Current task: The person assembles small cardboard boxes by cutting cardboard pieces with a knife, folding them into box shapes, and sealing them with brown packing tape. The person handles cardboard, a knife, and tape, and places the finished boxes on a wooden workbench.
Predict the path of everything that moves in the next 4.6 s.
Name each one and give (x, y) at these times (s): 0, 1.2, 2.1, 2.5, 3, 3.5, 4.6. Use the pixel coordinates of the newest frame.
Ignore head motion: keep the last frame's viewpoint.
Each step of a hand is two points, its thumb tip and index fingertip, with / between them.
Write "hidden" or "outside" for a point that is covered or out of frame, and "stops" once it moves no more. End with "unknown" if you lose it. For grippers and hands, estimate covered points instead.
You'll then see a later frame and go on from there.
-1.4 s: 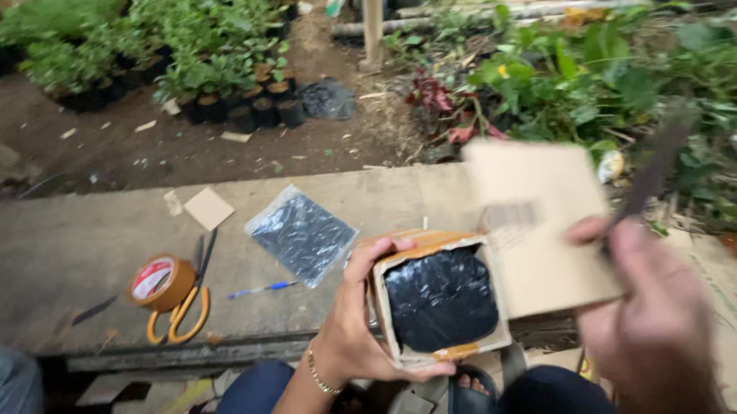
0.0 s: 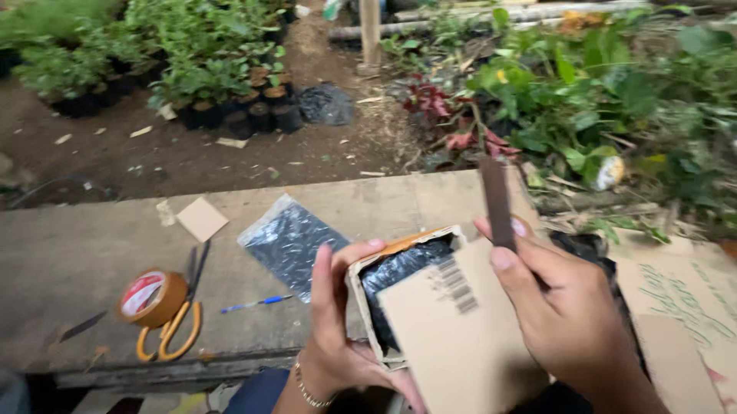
tall cardboard box wrapped in brown tape: (397, 276) (400, 302) (369, 280) (367, 284) (370, 297) (391, 254) (368, 250)
cardboard piece with barcode: (461, 334) (484, 339) (456, 290) (451, 302) (444, 312) (433, 325) (421, 315)
flat dark knife blade: (502, 219) (543, 223) (539, 204) (492, 253) (511, 272) (479, 283) (467, 273)
left hand: outside/(323, 247) (433, 386)/(367, 265) (405, 326)/(348, 247) (404, 345)/(343, 251) (380, 404)/(348, 243) (349, 391)/(346, 291) (347, 339)/(331, 273)
right hand: (497, 248)/(484, 219) (538, 253)/(525, 251) (534, 230)/(512, 227) (498, 269)/(474, 268) (502, 296)/(489, 280) (488, 302)/(471, 264) (481, 286)/(469, 260)

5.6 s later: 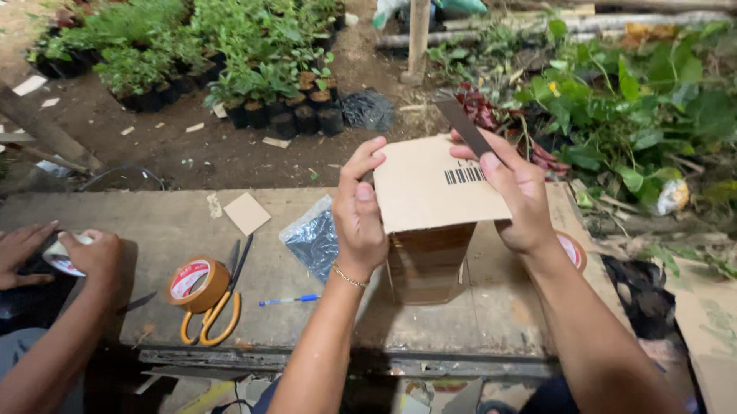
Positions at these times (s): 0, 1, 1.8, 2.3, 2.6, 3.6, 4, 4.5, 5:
tall cardboard box wrapped in brown tape: (428, 253) (389, 231) (414, 245) (414, 244) (417, 243) (421, 212) stops
cardboard piece with barcode: (440, 184) (430, 161) (438, 173) (439, 173) (437, 172) (473, 181) (599, 336) (545, 308) (539, 305)
flat dark knife blade: (468, 132) (464, 108) (473, 119) (473, 119) (478, 113) (695, 162) (705, 216) (580, 295) (548, 285)
left hand: (367, 182)/(381, 156) (365, 169)/(362, 148) (387, 211)/(384, 192) (390, 210)/(387, 197) (390, 208)/(388, 195) (400, 196)/(394, 193) (578, 339)/(585, 335) (541, 298)/(536, 296) (534, 298)/(533, 297)
right hand: (487, 156)/(464, 131) (478, 141)/(455, 131) (490, 150)/(463, 143) (489, 152)/(462, 143) (493, 147)/(464, 135) (709, 192)/(663, 173) (729, 234)/(699, 243) (581, 327)/(558, 326) (557, 309)/(548, 323)

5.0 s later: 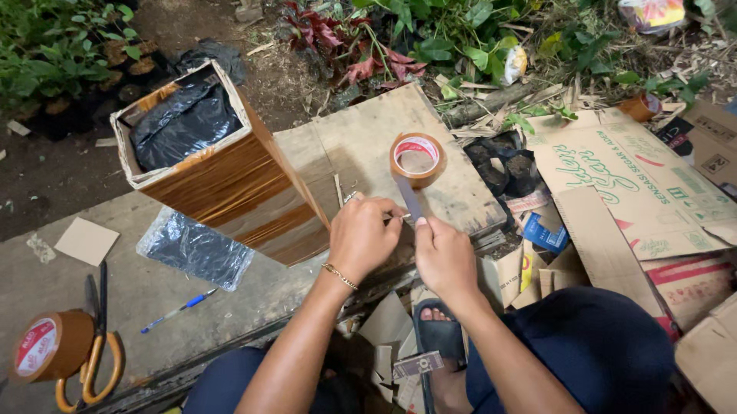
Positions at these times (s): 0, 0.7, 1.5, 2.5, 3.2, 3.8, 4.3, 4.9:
cardboard piece with barcode: (403, 224) (390, 232) (390, 232) (386, 238) (391, 234) (388, 240) (386, 235) (387, 241)
flat dark knife blade: (410, 201) (407, 208) (393, 212) (388, 212) (395, 218) (401, 243) (395, 239) (395, 247)
left hand: (396, 219)/(397, 219) (382, 227)/(380, 221) (380, 232)/(386, 223) (381, 238)/(382, 233) (381, 232)/(380, 231) (384, 233)/(380, 231) (378, 229)/(377, 230) (379, 237)/(377, 238)
right hand: (422, 221)/(422, 235) (408, 238)/(417, 245) (399, 241)/(409, 248) (394, 239)/(404, 245) (399, 248)/(409, 251) (408, 271)/(421, 281) (401, 268)/(413, 275) (401, 278)/(414, 289)

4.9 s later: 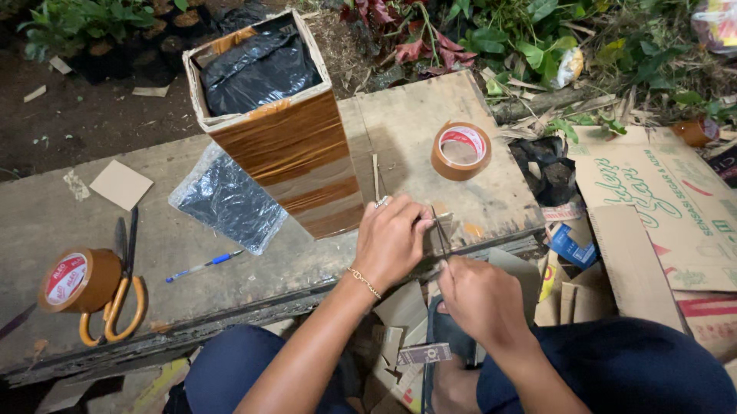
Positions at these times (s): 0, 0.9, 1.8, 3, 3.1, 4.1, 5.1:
flat dark knife blade: (440, 235) (427, 200) (435, 219) (441, 243) (435, 225) (435, 214) (438, 250)
right hand: (443, 267)/(454, 280) (429, 229)/(441, 240) (435, 248)/(447, 256) (445, 264)/(457, 278) (442, 248)/(454, 261) (434, 242)/(447, 254) (436, 269)/(448, 283)

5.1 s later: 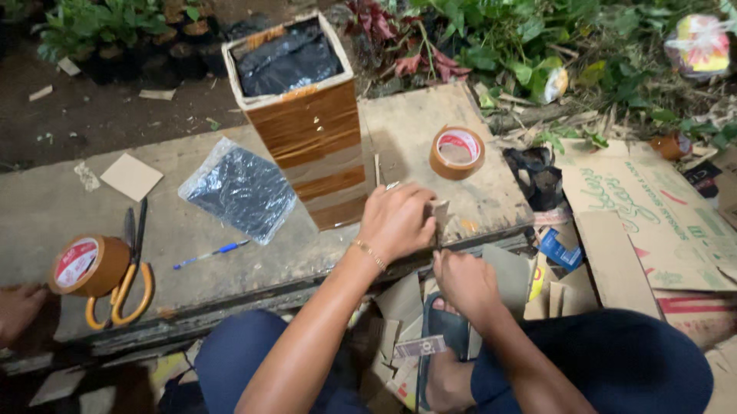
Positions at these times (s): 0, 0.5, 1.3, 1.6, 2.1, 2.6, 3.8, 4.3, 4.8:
flat dark knife blade: (438, 239) (438, 233) (440, 228) (437, 223) (435, 205) (439, 219) (446, 239) (443, 226) (442, 231)
left hand: (429, 220)/(426, 206) (430, 213)/(429, 211) (427, 210)/(435, 207) (429, 212)/(435, 209) (434, 212)/(440, 207) (433, 208)/(437, 204) (431, 221)/(434, 216) stops
right hand: (435, 256)/(447, 270) (441, 254)/(455, 270) (443, 241)/(455, 258) (437, 232)/(445, 247) (436, 229)/(446, 236) (435, 232)/(444, 247) (447, 259)/(460, 274) (442, 234)/(450, 245) (439, 238)/(449, 250)

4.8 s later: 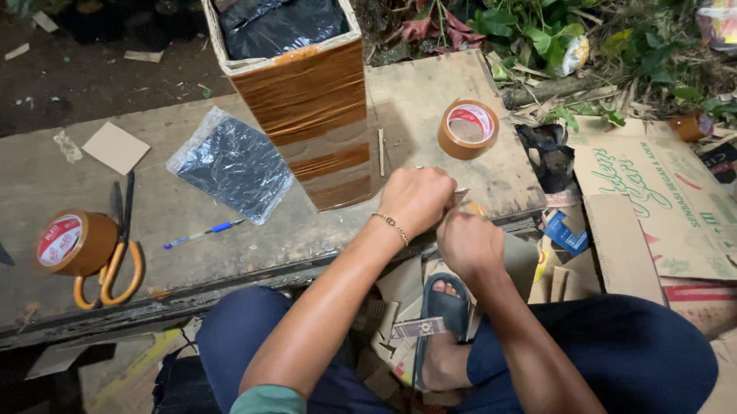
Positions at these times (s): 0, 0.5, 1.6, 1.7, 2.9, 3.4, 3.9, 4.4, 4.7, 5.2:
tall cardboard box wrapped in brown tape: (302, 94) (302, 94) (302, 94) (302, 94) (302, 94) (312, 102) (326, 204) (350, 190) (347, 184) (333, 151)
cardboard piece with barcode: (458, 198) (459, 203) (456, 205) (450, 196) (422, 178) outside (409, 164) (410, 194) (402, 183) (367, 142)
flat dark knife blade: (450, 215) (449, 219) (444, 227) (442, 227) hidden (418, 189) stops
left hand: (448, 201)/(443, 200) (442, 200)/(442, 200) (445, 199)/(442, 194) (442, 192)/(437, 188) (233, 106)/(268, 115) (328, 123)/(221, 15) (376, 301)/(272, 124) (399, 283)/(308, 131) (387, 269)/(302, 123) (355, 223)/(277, 92)
right hand: (446, 221)/(456, 234) (444, 233)/(454, 246) (447, 241)/(451, 268) (444, 245)/(451, 270) (469, 116)/(447, 102) (441, 22)/(439, 4) (438, 227)/(419, 166) (434, 261)/(401, 193) (427, 252)/(394, 184) (394, 209)/(353, 143)

